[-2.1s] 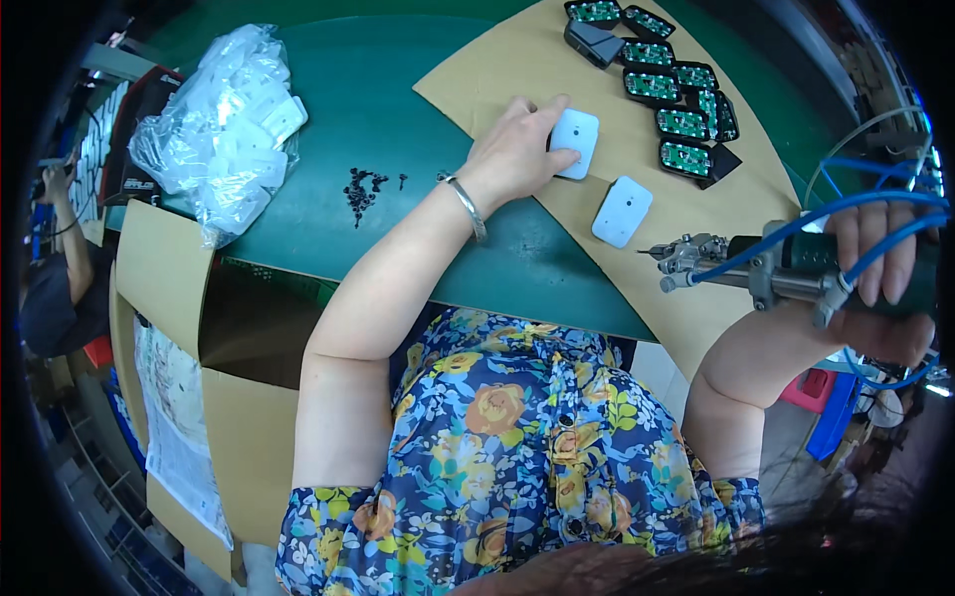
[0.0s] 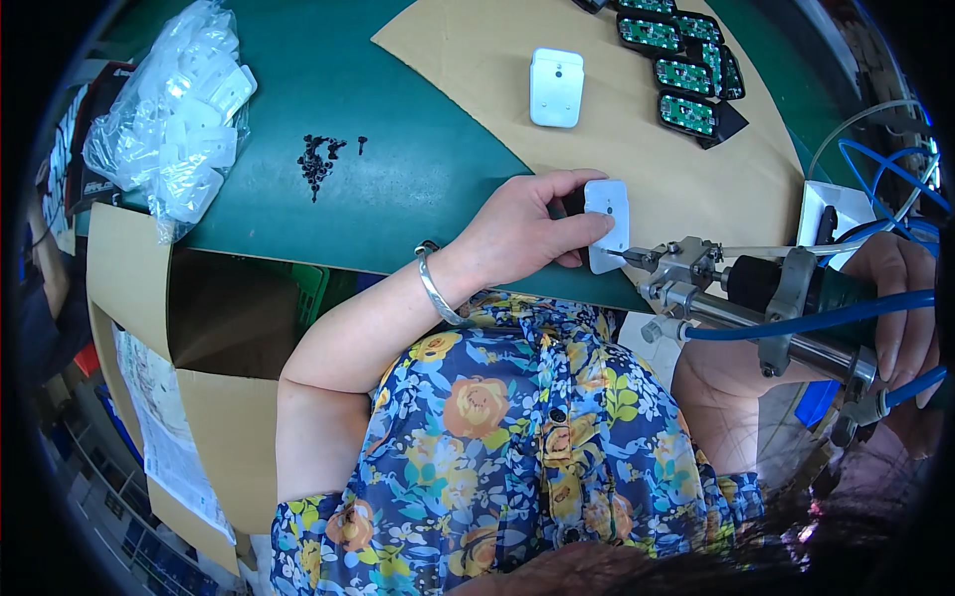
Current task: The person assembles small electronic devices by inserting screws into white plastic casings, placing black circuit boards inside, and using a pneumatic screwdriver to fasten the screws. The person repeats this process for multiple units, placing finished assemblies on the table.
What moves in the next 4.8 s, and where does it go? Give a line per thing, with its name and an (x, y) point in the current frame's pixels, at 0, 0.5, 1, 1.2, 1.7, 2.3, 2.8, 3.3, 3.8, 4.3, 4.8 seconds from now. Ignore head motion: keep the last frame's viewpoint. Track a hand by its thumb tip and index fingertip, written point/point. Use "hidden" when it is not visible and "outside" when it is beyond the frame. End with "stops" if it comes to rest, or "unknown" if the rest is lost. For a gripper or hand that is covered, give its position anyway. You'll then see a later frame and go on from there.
pneumatic screwdriver with blue hoses: hidden (778, 299) (845, 280) (883, 209) stops
black device with white cover: (606, 225) (617, 235) (518, 74) (557, 78) stops
white plastic cover: hidden hidden hidden hidden hidden (275, 62) (516, 204) (543, 216) (544, 215) (550, 214) (694, 215)
small black plastic pin: (361, 143) (361, 143) (361, 143) (361, 143) (361, 143) (493, 160) (567, 213) (566, 221) (566, 225) (561, 226) (673, 220)
left hand: (606, 223)/(608, 190) (609, 229)/(613, 195) (522, 78)/(506, 55) (461, 94)/(442, 58) (278, 99)/(263, 64) (290, 84)/(269, 44) (523, 223)/(513, 173) (554, 246)/(548, 195) (558, 244)/(552, 196) (550, 229)/(553, 193) (620, 43)/(647, 4)

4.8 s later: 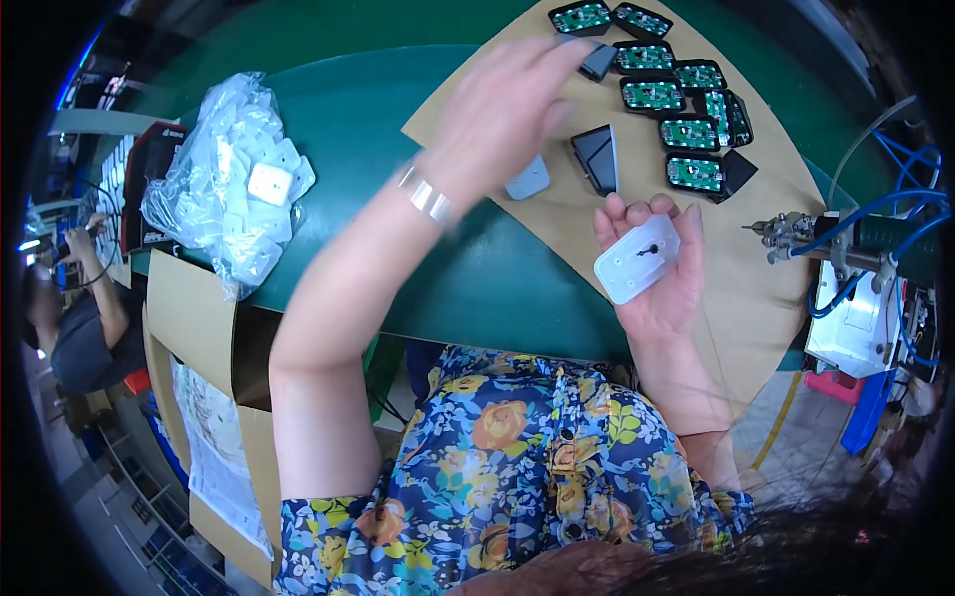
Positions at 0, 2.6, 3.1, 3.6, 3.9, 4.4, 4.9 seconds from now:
pneumatic screwdriver with blue hoses: (858, 235) (779, 300) (785, 292) (769, 308) (767, 312) (782, 312) (760, 349)
white plastic cover: (637, 258) (554, 304) (579, 301) (607, 307) (614, 312) (553, 288) (591, 294)
black housing with circuit board: (595, 60) (551, 297) (572, 294) (598, 300) (604, 304) (546, 282) (583, 289)
left hand: (568, 111)/(586, 69) (553, 298)/(557, 254) (582, 296)/(587, 258) (611, 303)/(617, 269) (618, 307)/(627, 274) (559, 280)/(559, 244) (601, 286)/(607, 254)
right hand: (702, 212)/(662, 209) (922, 386)/(917, 300) (929, 394)/(940, 304) unknown

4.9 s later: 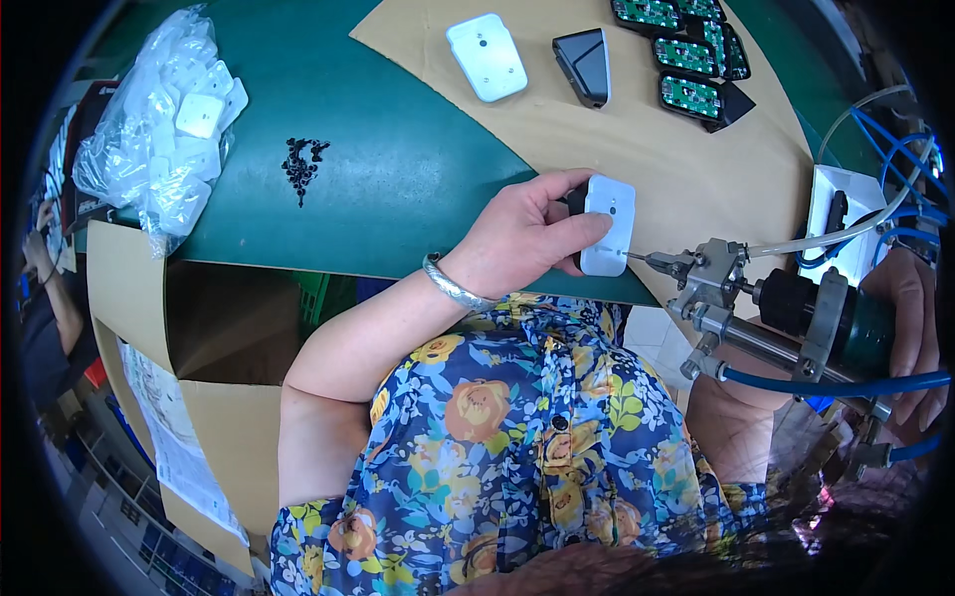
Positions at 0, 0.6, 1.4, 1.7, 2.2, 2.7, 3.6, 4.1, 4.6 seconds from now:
pneumatic screwdriver with blue hoses: (806, 310) (816, 297) (792, 308) (780, 295) (870, 296) (925, 228) stops
white plastic cover: (607, 225) (553, 203) (611, 236) (619, 224) (614, 151) stops
black housing with circuit board: (591, 221) (540, 204) (591, 235) (599, 224) (526, 161) stops
white plastic cover: hidden hidden hidden hidden hidden hidden (292, 151) (434, 184) (500, 180)
small black plastic pin: hidden hidden hidden hidden hidden hidden (380, 143) (444, 167) hidden
left hand: (604, 222)/(606, 186) (545, 204)/(543, 161) (612, 229)/(606, 192) (608, 224)/(611, 169) (439, 118)/(416, 70) (233, 99)/(221, 86) (265, 149)/(257, 126) (392, 157)/(421, 128) (505, 212)/(491, 151)
right hand: (900, 414)/(939, 330) (873, 382)/(904, 317) (900, 332)/(917, 298) (886, 309)/(900, 285) (865, 295)/(879, 287) (412, 147)/(408, 130) (398, 145)/(401, 131) (450, 170)/(457, 160) (523, 176)/(534, 171)

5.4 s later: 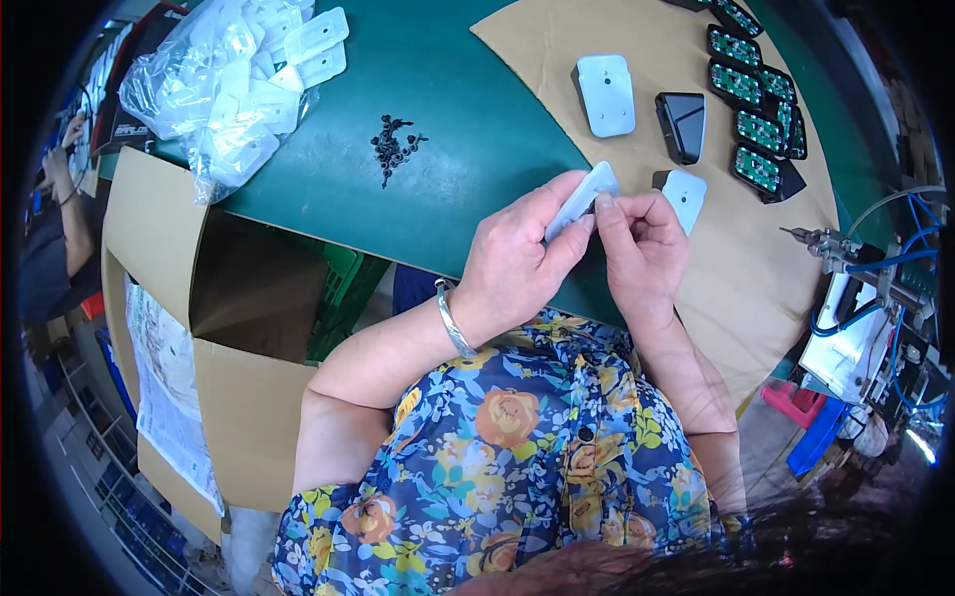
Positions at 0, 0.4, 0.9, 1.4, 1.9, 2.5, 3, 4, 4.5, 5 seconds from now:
white plastic cover: (582, 204) (571, 209) (580, 231) (579, 229) (628, 238) (668, 266) (643, 248) (633, 264) (628, 271) (617, 269)
black housing with circuit board: outside outside outside outside outside outside (601, 185) (649, 264) (640, 274) (615, 265)
small black plastic pin: hidden (581, 211) (592, 231) (582, 229) (641, 236) (677, 261) (651, 241) hidden hidden hidden
left hand: (588, 224)/(586, 174) (571, 226)/(569, 172) (579, 250)/(588, 198) (573, 241)/(582, 196) (629, 245)/(643, 197) (654, 6)/outside (575, 150)/(583, 114) (606, 293)/(643, 207) (617, 282)/(640, 225) (608, 277)/(628, 226)
right hand: (598, 201)/(607, 214) (588, 219)/(599, 209) (601, 237)/(614, 230) (590, 241)/(606, 244) (695, 204)/(654, 192) (735, 225)/(700, 223) (719, 219)/(677, 197) (732, 250)/(646, 175) unknown

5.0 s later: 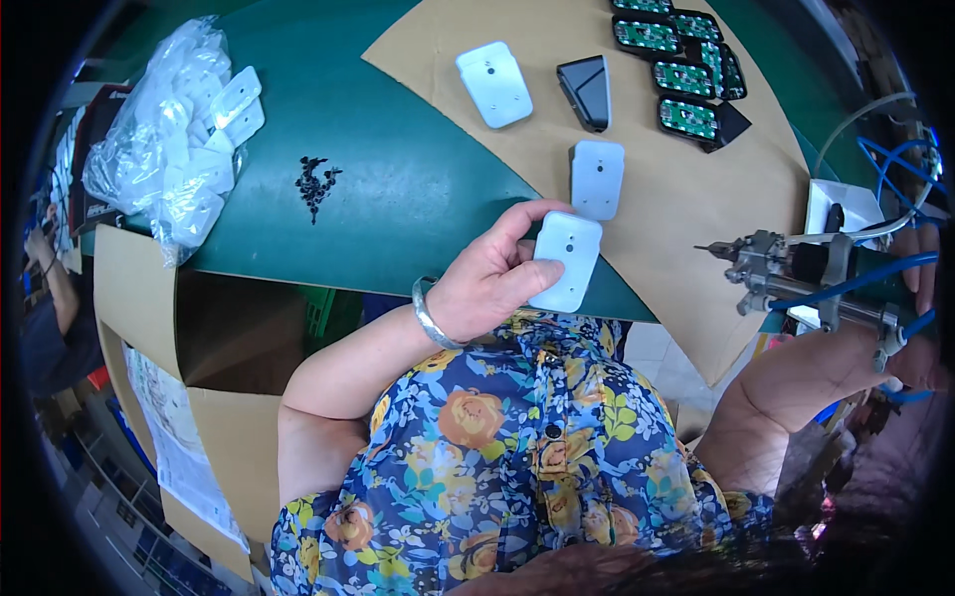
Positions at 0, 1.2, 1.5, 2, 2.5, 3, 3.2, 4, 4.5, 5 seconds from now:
pneumatic screwdriver with blue hoses: hidden (801, 304) (789, 305) (797, 333) (788, 341) (811, 335) (792, 328) (792, 345) (809, 337) (794, 342)
white plastic cover: (564, 261) (625, 283) (626, 281) (583, 262) (612, 265) (567, 249) (590, 259) (583, 259) (604, 259) (630, 262)
black housing with circuit board: (551, 258) (612, 275) (610, 273) (566, 256) (595, 260) (552, 248) (572, 257) (570, 257) (588, 254) (612, 256)
left hand: (554, 271)/(570, 214) (620, 294)/(635, 246) (623, 296)/(638, 247) (579, 268)/(578, 216) (611, 272)/(607, 220) (558, 254)/(557, 206) (585, 259)/(585, 214) (569, 259)/(571, 209) (595, 259)/(597, 214) (623, 260)/(621, 217)

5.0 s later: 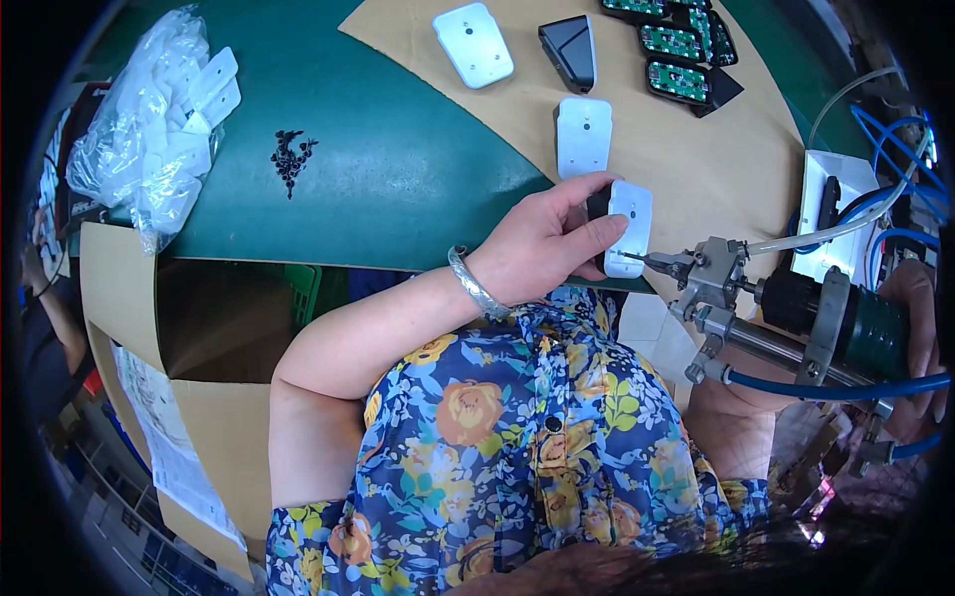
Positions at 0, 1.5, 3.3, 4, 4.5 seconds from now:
pneumatic screwdriver with blue hoses: (806, 307) (872, 179) stops
white plastic cover: (627, 228) outside stops
black housing with circuit board: (607, 222) outside stops
white plastic cover: hidden (239, 96) (409, 184) (473, 181) (482, 196)
small black plastic pin: hidden hidden (475, 175) (490, 178) (492, 192)
left hand: (620, 225)/(614, 182) (241, 113)/(236, 98) (413, 195)/(402, 156) (470, 201)/(471, 155) (477, 217)/(477, 171)

